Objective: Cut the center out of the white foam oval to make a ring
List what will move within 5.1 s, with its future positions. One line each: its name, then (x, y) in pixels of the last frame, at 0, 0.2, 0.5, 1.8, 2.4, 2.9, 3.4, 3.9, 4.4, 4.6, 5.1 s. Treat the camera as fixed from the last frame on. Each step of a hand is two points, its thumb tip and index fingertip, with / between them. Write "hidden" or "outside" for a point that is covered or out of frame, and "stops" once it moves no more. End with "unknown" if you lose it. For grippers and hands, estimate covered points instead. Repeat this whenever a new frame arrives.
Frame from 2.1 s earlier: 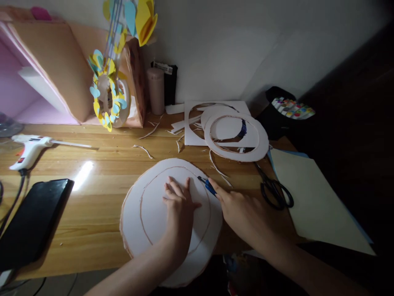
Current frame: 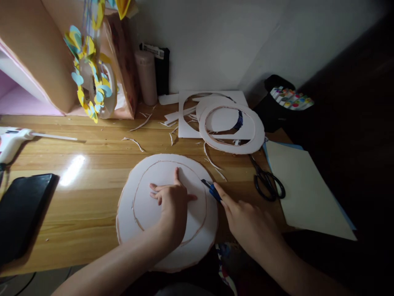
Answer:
white foam oval board: (167, 211) (167, 212) (167, 211) (166, 209) (164, 215) (178, 190) (176, 207) (163, 220) (159, 218) (162, 221) (163, 222)
blue and black utility knife: (215, 192) (216, 197) (216, 201) (221, 232) (229, 198) (258, 197) (248, 196) (195, 165) (197, 173) (201, 174) (183, 168)
left hand: (191, 197)/(175, 167) (190, 196)/(175, 167) (190, 196)/(176, 167) (193, 194)/(175, 167) (123, 197)/(121, 189) (102, 243)/(126, 216) (178, 257)/(187, 235) (139, 258)/(162, 243) (164, 174)/(166, 152) (163, 178)/(167, 156) (162, 179)/(166, 158)
right hand: (230, 206)/(215, 185) (229, 212)/(216, 190) (231, 220)/(217, 195) (234, 246)/(225, 219) (216, 205)/(224, 202) (237, 198)/(248, 194) (243, 201)/(242, 193) (197, 169)/(191, 163) (201, 177)/(196, 170) (205, 178)/(197, 169) (193, 172)/(178, 164)

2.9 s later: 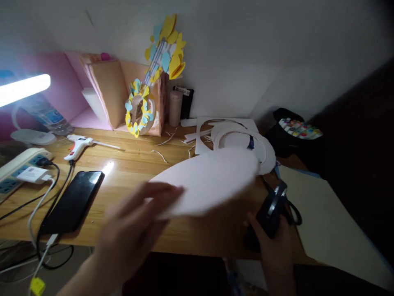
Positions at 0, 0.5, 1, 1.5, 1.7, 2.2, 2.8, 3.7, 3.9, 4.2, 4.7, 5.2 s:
white foam oval board: (206, 181) (193, 212) (181, 221) (177, 220) (179, 225) (179, 226) (179, 226) (177, 225) (179, 223) (185, 229) stops
blue and black utility knife: (270, 212) (260, 211) (211, 178) (212, 184) (216, 185) (201, 179) (200, 180) (222, 198) (220, 192) (216, 185) (228, 199) (251, 211)
left hand: (162, 205)/(174, 193) (193, 257)/(202, 239) (160, 251)/(180, 241) (184, 181)/(186, 163) (181, 186)/(186, 168) (181, 187)/(185, 169) (181, 187)/(184, 169) (182, 186)/(184, 169) (181, 186)/(180, 169) (193, 196)/(190, 172) (193, 196)/(190, 172) (192, 194)/(184, 171)
right hand: (249, 209)/(260, 209) (255, 214)/(255, 209) (213, 180)/(207, 175) (216, 187)/(211, 181) (220, 189)/(212, 181) (209, 183)/(196, 175) (219, 183)/(198, 177) (231, 203)/(217, 189) (230, 199)/(217, 185) (226, 190)/(212, 179) (235, 204)/(223, 190) (256, 220)/(248, 199)

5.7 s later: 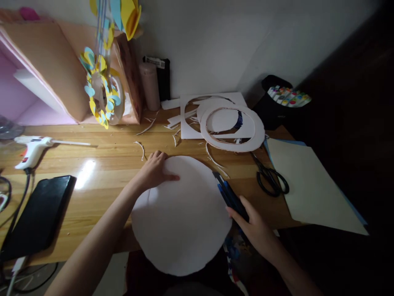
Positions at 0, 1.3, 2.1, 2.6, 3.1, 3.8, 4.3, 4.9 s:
white foam oval board: (182, 215) (197, 215) (196, 221) (193, 226) (191, 231) (189, 211) (187, 224) (185, 225)
blue and black utility knife: (230, 197) (246, 166) (238, 161) (227, 160) (219, 160) (241, 171) (201, 175) (187, 173)
left hand: (179, 178)/(169, 164) (179, 178)/(175, 168) (195, 176)/(189, 168) (200, 176)/(196, 169) (203, 180)/(203, 172) (168, 171)/(165, 167) (170, 171)/(176, 168) (170, 171)/(177, 167)
right hand: (228, 206)/(229, 197) (232, 180)/(238, 168) (224, 178)/(229, 163) (217, 177)/(219, 156) (210, 178)/(212, 158) (228, 182)/(234, 174) (208, 179)/(203, 170) (194, 173)/(190, 167)

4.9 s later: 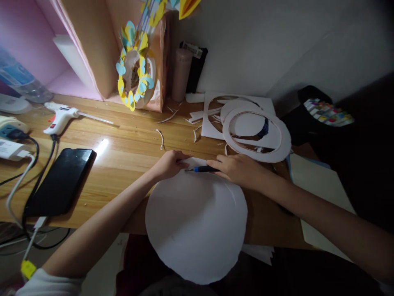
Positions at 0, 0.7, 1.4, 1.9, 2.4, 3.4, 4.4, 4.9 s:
white foam oval board: (196, 220) (195, 219) (193, 216) (193, 202) (205, 214) (207, 213) (207, 212) (207, 210)
blue and black utility knife: (205, 169) (227, 172) (249, 192) (240, 167) (238, 167) (234, 170) (234, 172) (251, 183)
left hand: (188, 164)/(194, 161) (187, 164)/(193, 157) (186, 163)/(189, 159) (191, 150)/(184, 154) (208, 156)/(205, 158) (210, 157)/(203, 157) stops
right hand: (213, 171)/(208, 165) (233, 176)/(226, 170) (254, 195)/(250, 193) (244, 170)/(240, 170) (242, 170)/(234, 166) (242, 174)/(237, 169) (244, 178)/(242, 175) (257, 188)/(258, 190)

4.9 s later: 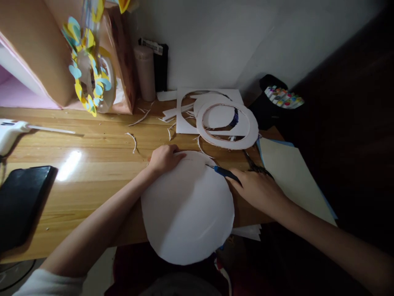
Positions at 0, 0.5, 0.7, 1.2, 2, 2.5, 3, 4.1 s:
white foam oval board: (188, 207) (188, 207) (188, 206) (192, 199) (193, 210) (180, 225) (177, 227) (176, 228)
blue and black utility knife: (225, 173) (214, 167) (217, 169) (238, 179) (225, 184) (188, 171) stops
left hand: (184, 154)/(178, 155) (184, 154)/(177, 155) (183, 153)/(177, 155) (172, 155)/(168, 159) (176, 162)/(169, 165) (168, 166)/(171, 165) (170, 166)/(173, 163) (170, 166)/(174, 164)
right hand: (230, 177)/(232, 178) (221, 174)/(222, 171) (224, 176)/(226, 175) (239, 184)/(237, 187) (228, 188)/(219, 176) (201, 169)/(193, 167) (204, 170)/(193, 168) (203, 167)/(193, 167)

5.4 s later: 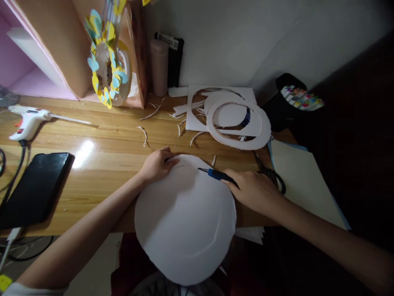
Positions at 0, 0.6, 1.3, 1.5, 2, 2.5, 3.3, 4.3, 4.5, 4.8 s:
white foam oval board: (185, 219) (198, 191) (201, 212) (200, 212) (199, 213) (200, 216) (199, 217) (195, 217) stops
blue and black utility knife: (219, 175) (224, 181) (221, 188) (221, 189) (220, 190) (220, 190) (192, 172) (209, 168) (216, 169) (227, 176)
left hand: (177, 159)/(175, 163) (181, 145)/(173, 148) (182, 163)/(176, 163) (182, 163)/(177, 163) (193, 164)/(186, 160) (185, 161)/(184, 163) (176, 169)/(179, 166) stops
right hand: (226, 179)/(227, 180) (231, 183)/(220, 171) (234, 188)/(216, 182) (234, 188)/(216, 185) (233, 189)/(215, 183) (233, 190)/(215, 183) (205, 168)/(199, 169) (221, 166)/(216, 168) (227, 169)/(221, 169) (235, 179)/(232, 178)

